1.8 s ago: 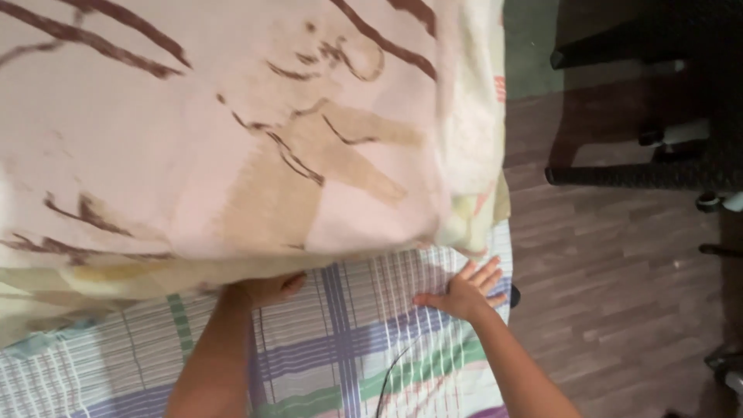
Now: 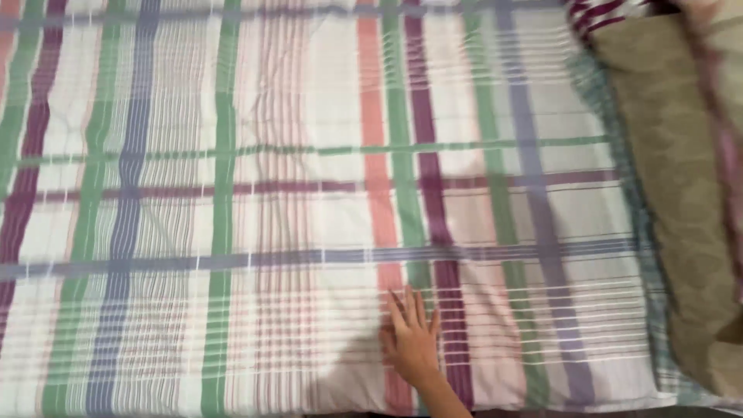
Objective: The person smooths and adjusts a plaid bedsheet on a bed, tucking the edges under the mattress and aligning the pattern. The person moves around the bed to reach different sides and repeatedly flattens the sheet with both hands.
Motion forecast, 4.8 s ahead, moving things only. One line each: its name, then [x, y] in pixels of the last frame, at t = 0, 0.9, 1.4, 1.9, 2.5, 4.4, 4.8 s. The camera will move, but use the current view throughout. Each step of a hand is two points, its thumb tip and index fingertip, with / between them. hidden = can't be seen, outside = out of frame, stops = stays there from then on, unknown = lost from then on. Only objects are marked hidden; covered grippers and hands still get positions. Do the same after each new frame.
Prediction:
plaid bedsheet: [319, 209] [327, 233] [368, 210] [385, 186] [327, 204] [153, 189] [143, 201]
left hand: outside [314, 328]/[323, 275] [333, 328]/[337, 253] [340, 328]/[334, 257] [322, 283]/[316, 246] [6, 334]/outside [54, 355]/[45, 323]
right hand: [388, 329]/[393, 291] [377, 230]/[381, 204] [562, 303]/[594, 303] [492, 169]/[505, 159] [457, 345]/[472, 331] [234, 281]/[251, 263] [168, 341]/[190, 304]

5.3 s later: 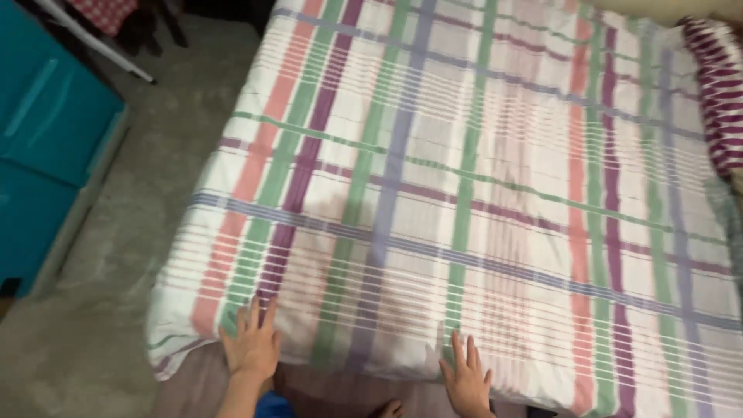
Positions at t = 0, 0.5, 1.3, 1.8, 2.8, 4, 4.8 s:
plaid bedsheet: [453, 197] [365, 199] [313, 202] [354, 214] [438, 232] stops
left hand: [278, 335]/[273, 301] [165, 324]/[155, 324] [150, 331]/[149, 329] [157, 317]/[163, 318] outside [631, 320]/[642, 280] [579, 340]/[552, 305]
right hand: [441, 362]/[455, 332] [293, 333]/[308, 304] [255, 309]/[278, 284] [274, 352]/[294, 323] outside [716, 397]/[712, 363] [665, 378]/[663, 349]

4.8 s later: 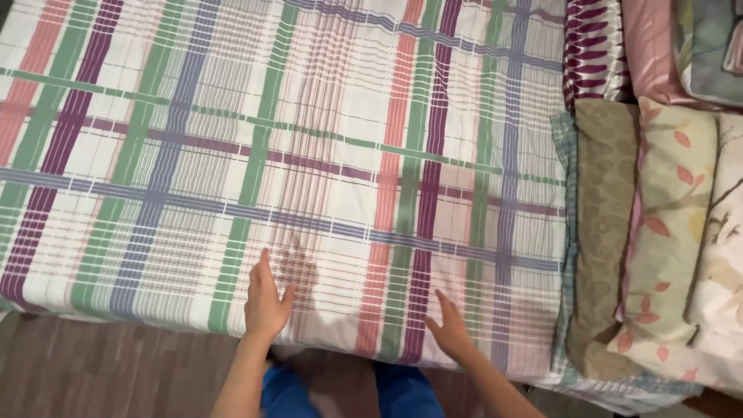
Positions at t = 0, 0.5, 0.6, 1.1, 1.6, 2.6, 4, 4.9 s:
plaid bedsheet: [290, 168] [290, 168] [290, 168] [339, 198] [384, 157] [366, 138] [394, 127] [418, 159]
left hand: [291, 284]/[265, 250] [233, 313]/[231, 284] [228, 309]/[226, 281] [305, 241]/[307, 218] [314, 236]/[314, 210] [318, 237]/[315, 209] [329, 191]/[328, 170] [332, 240]/[330, 220]
right hand: [427, 316]/[439, 288] [301, 360]/[316, 330] [280, 342]/[292, 311] [348, 239]/[355, 219] [499, 298]/[518, 292] [491, 292]/[511, 287] [537, 291]/[558, 290] [501, 319]/[517, 311]

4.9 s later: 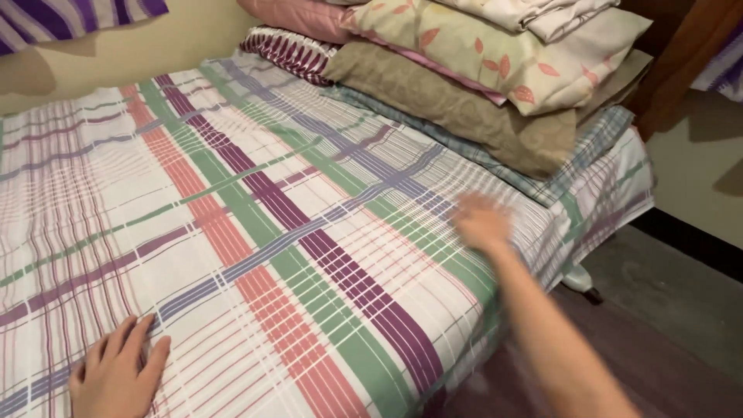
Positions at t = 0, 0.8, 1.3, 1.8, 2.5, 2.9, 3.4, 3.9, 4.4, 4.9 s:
plaid bedsheet: [267, 226] [210, 309] [80, 387] outside [99, 360] [127, 359] [171, 342] [301, 251] [356, 222] [343, 237]
left hand: [165, 335]/[149, 319] [123, 381]/[100, 363] outside outside outside outside outside [411, 375]/[400, 293] [464, 319]/[461, 253] [468, 308]/[465, 258]
right hand: [449, 210]/[456, 195] [343, 290]/[336, 260] [433, 251]/[451, 240] outside [214, 407]/[205, 370] [425, 256]/[432, 232] [372, 375]/[354, 324] [474, 313]/[449, 250] [549, 236]/[532, 197] [542, 248]/[525, 222]

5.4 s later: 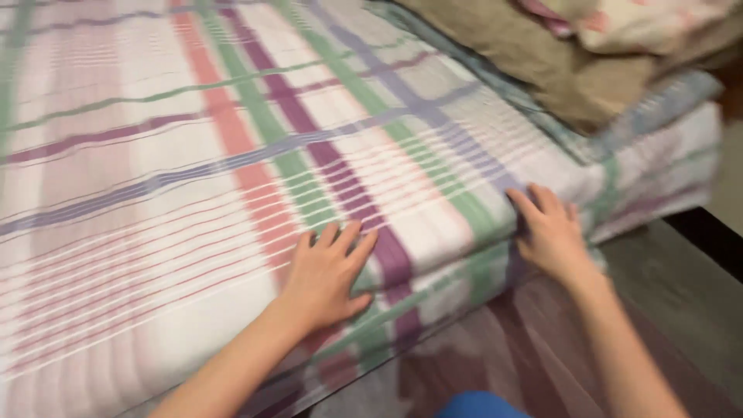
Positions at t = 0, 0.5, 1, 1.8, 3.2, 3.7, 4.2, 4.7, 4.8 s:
plaid bedsheet: [279, 174] [6, 265] outside outside [145, 133] [195, 100] [255, 107] [236, 120] [225, 127]
left hand: [365, 300]/[375, 232] outside/[99, 331] outside outside [207, 191]/[206, 165] [261, 158]/[255, 135] [265, 153]/[257, 133] [259, 157]/[255, 139] [256, 160]/[252, 142]
right hand: [517, 241]/[502, 193] [199, 399]/[124, 322] [170, 386]/[97, 323] outside [418, 160]/[427, 139] [246, 166]/[251, 140] [425, 88]/[445, 84] [507, 141]/[554, 144] [431, 145]/[471, 128]

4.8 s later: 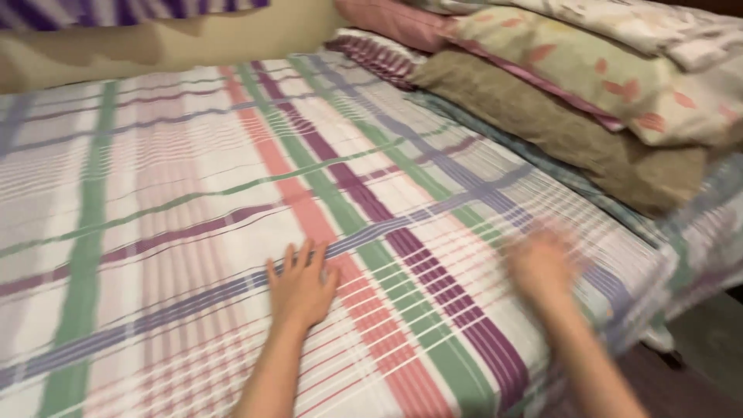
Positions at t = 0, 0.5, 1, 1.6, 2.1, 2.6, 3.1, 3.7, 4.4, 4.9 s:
plaid bedsheet: [302, 232] [181, 275] [91, 328] outside outside outside outside outside outside outside
left hand: [335, 267]/[325, 245] [322, 325]/[305, 301] outside outside outside outside unknown
right hand: [503, 244]/[539, 225] [323, 301]/[319, 264] [270, 337]/[255, 295] outside outside outside outside outside [223, 194]/[240, 179] outside

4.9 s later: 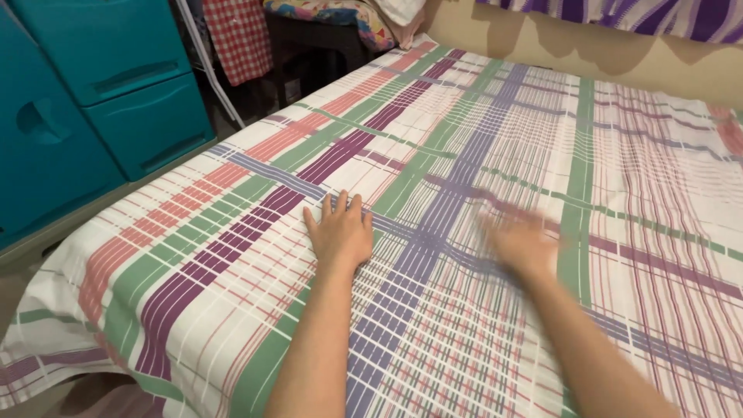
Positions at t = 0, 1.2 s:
left hand: [370, 214]/[359, 199] [185, 210]/[159, 196]
right hand: [477, 219]/[513, 219] [472, 261]/[466, 249]

